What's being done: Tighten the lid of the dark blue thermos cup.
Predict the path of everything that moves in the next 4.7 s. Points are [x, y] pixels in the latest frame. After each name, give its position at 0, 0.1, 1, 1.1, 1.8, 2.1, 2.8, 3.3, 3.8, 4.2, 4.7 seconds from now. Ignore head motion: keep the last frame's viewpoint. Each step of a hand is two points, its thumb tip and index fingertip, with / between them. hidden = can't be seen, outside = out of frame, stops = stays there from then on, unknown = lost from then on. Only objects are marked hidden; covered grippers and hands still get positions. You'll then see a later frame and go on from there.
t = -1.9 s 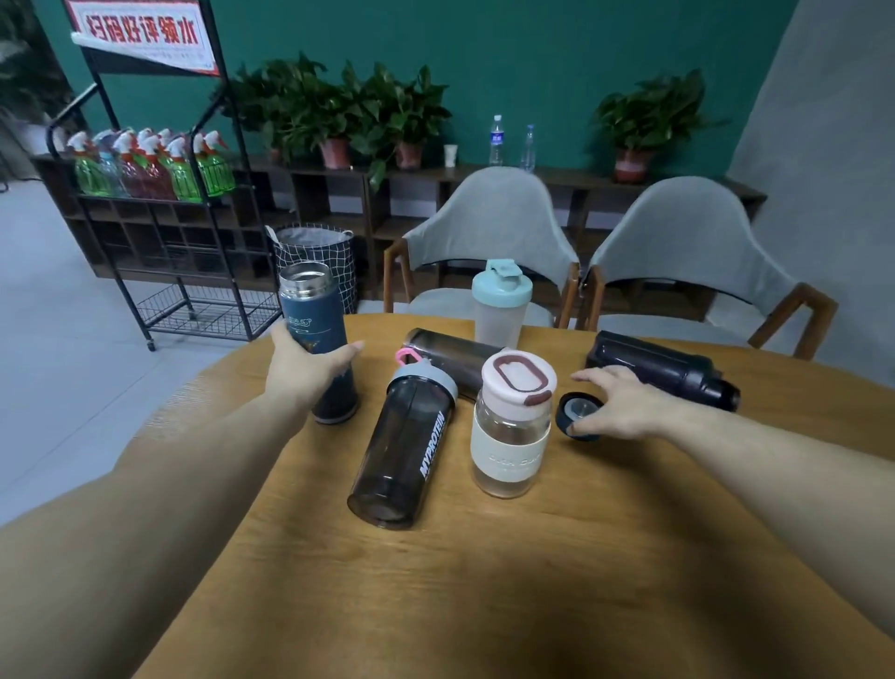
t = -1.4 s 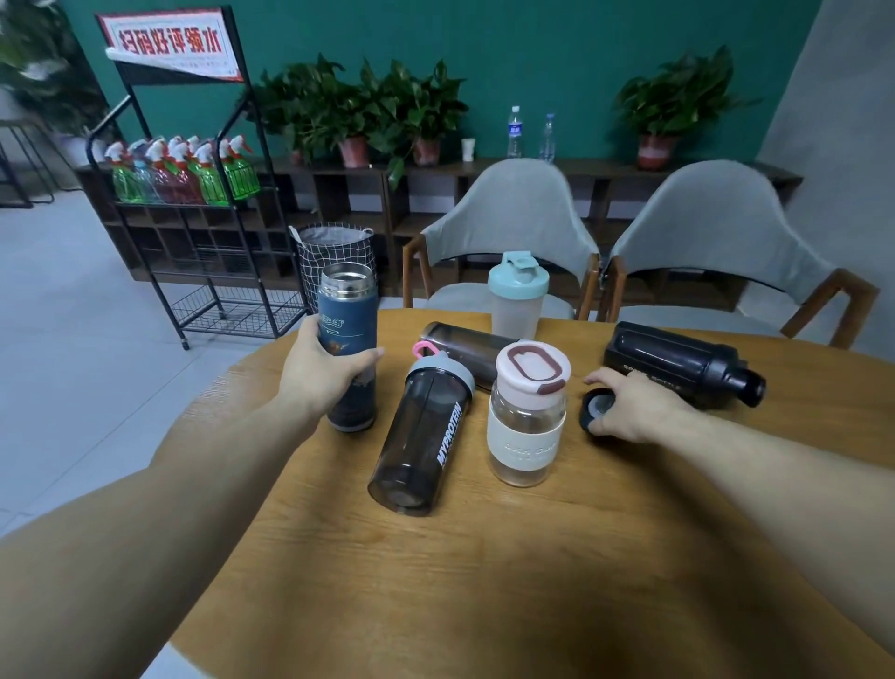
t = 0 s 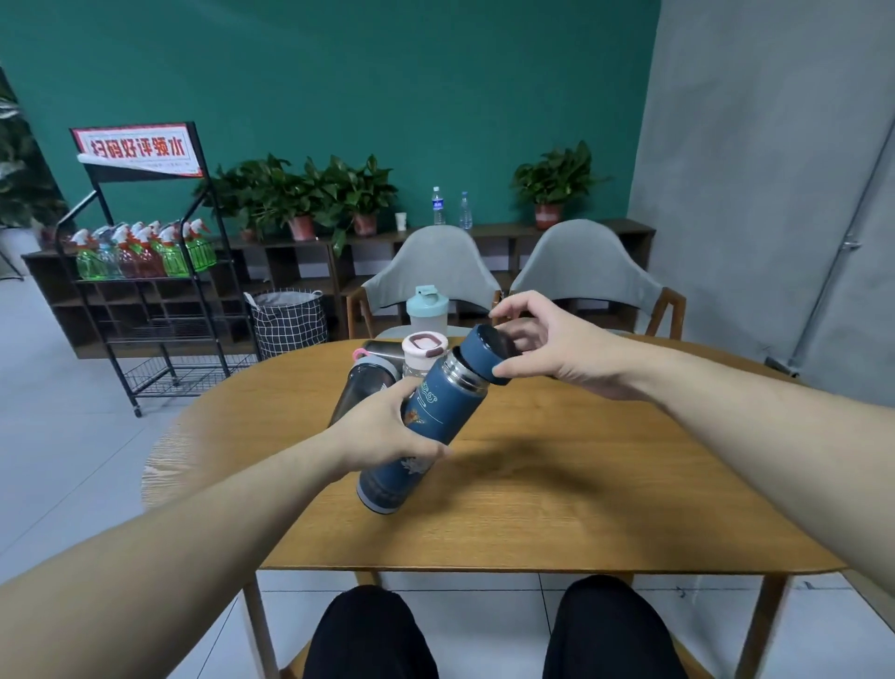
dark blue thermos cup: [422, 430] [427, 427] [454, 420] [455, 417] [462, 407] [463, 406] [465, 404] [469, 404] [486, 388] [513, 374] [538, 370]
dark blue thermos lid: [488, 353] [491, 355] [519, 389] [522, 389] [527, 392] [528, 391] [532, 390] [537, 391] [550, 370] [545, 309] [558, 300]
left hand: [450, 451]/[441, 392] [453, 453]/[448, 388] [471, 452]/[470, 390] [473, 450]/[472, 387] [469, 442]/[473, 378] [470, 440]/[474, 380] [471, 436]/[476, 376] [474, 435]/[479, 374] [496, 418]/[488, 352] [537, 397]/[509, 347] [527, 397]/[488, 352]
right hand: [499, 378]/[492, 328] [502, 383]/[480, 327] [525, 415]/[495, 367] [520, 406]/[501, 367] [511, 388]/[514, 368] [525, 424]/[501, 362] [526, 418]/[511, 365] [529, 421]/[507, 365] [534, 370]/[536, 347] [529, 373]/[540, 331] [523, 363]/[544, 330]

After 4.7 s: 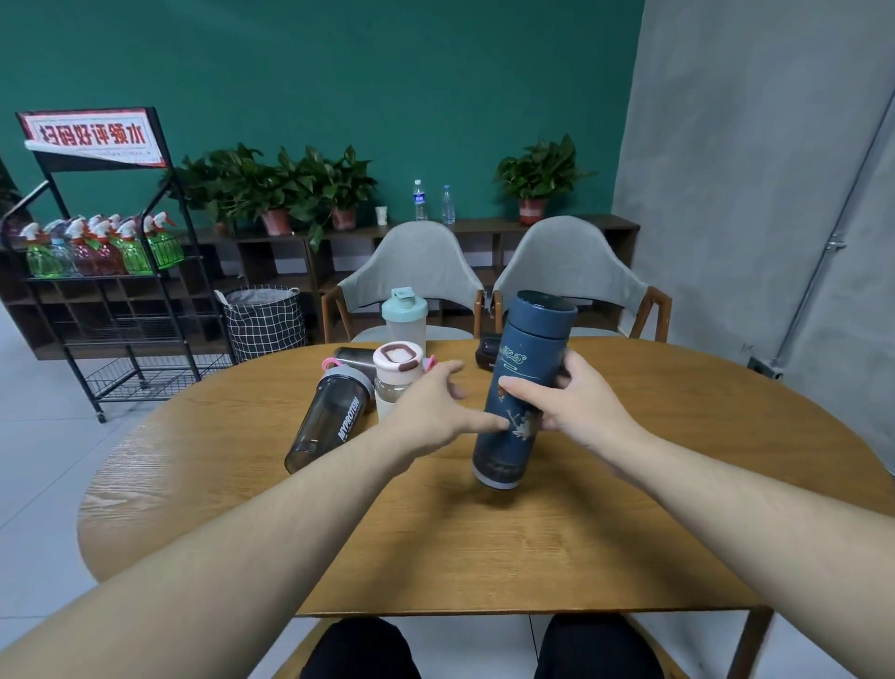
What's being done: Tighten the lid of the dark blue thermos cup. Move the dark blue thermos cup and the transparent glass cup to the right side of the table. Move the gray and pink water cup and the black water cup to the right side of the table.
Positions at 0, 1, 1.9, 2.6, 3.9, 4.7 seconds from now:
dark blue thermos cup: [519, 396] [548, 393] [742, 328] [724, 320] stops
dark blue thermos lid: [541, 315] [555, 321] [755, 270] [740, 273] stops
transparent glass cup with white sleeve: [397, 384] [426, 389] [679, 319] [675, 329] stops
gray and pink shaker cup: [357, 357] [357, 357] [357, 357] [357, 357] [357, 357] [385, 371]
black shaker cup: [488, 353] [488, 353] [488, 353] [488, 353] [488, 353] [519, 359]
left hand: [508, 420]/[465, 366] [465, 393]/[429, 370] [703, 335]/[659, 302] [697, 340]/[657, 316] [497, 364]/[483, 351] [401, 394]/[431, 349]
right hand: [503, 383]/[526, 345] [528, 381]/[555, 345] [723, 319]/[748, 298] [711, 313]/[730, 298] [570, 356]/[571, 333] [506, 371]/[515, 334]

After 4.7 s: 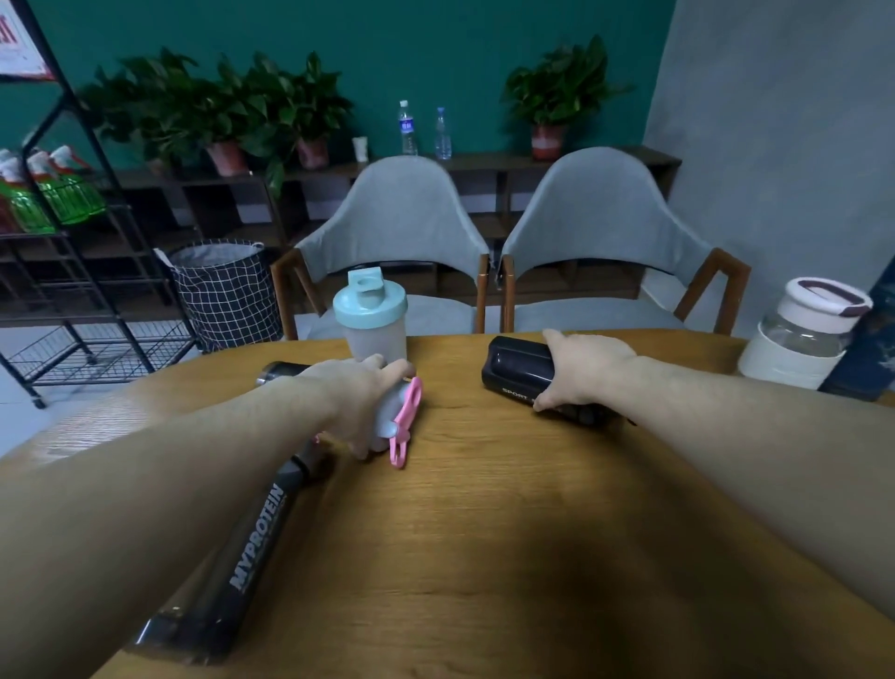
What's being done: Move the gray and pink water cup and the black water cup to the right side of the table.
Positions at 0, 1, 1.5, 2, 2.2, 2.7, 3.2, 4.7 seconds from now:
gray and pink shaker cup: [343, 402] [546, 447] [518, 489] [550, 510] [561, 512] [658, 486] outside outside
black shaker cup: [548, 378] [686, 457] [676, 492] [701, 518] [701, 518] [755, 466] outside [886, 393]
left hand: [361, 455]/[412, 370] [617, 412]/[547, 320] [587, 454]/[494, 359] [633, 486]/[520, 366] [642, 487]/[525, 367] [754, 461]/[618, 335] outside/[884, 317] [871, 453]/[778, 387]
right hand: [530, 407]/[543, 341] [726, 480]/[632, 452] [726, 540]/[628, 516] outside/[784, 627] [732, 652]/[742, 500] [759, 503]/[780, 417] outside outside

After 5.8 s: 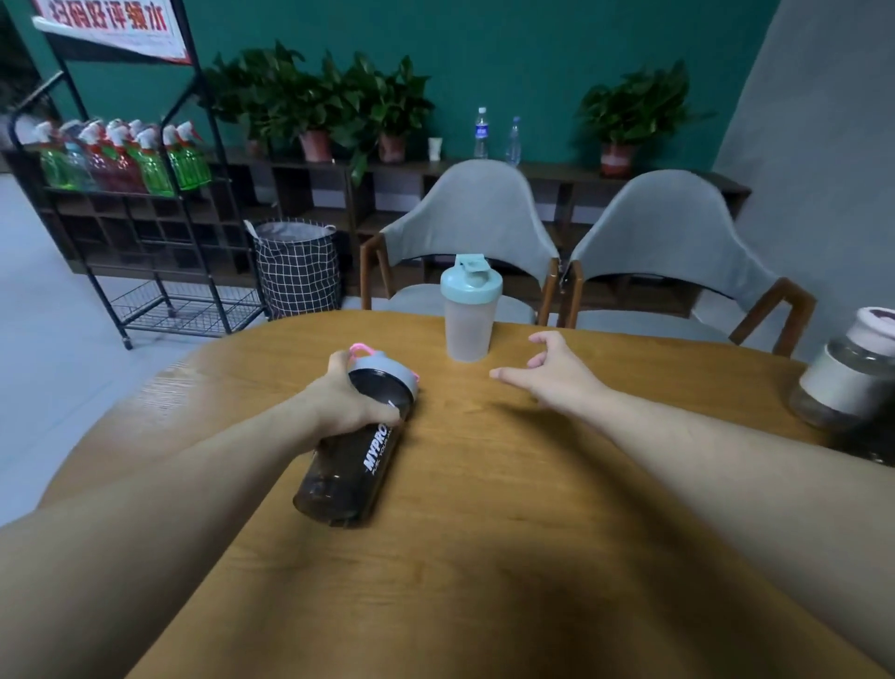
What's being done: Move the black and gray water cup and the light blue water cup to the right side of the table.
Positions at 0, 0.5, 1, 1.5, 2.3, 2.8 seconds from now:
black and gray MYPROTEIN shaker cup: [358, 440] [368, 371] [406, 345] [571, 344] [882, 480] [869, 469]
light blue lidded shaker cup: [470, 309] [469, 308] [503, 318] [747, 359] outside outside
left hand: [399, 422]/[349, 356] [385, 342]/[351, 309] [437, 331]/[401, 299] [676, 375]/[596, 280] outside outside
right hand: [488, 367]/[529, 333] [438, 318]/[498, 296] [473, 322]/[523, 300] [708, 369]/[762, 329] outside outside

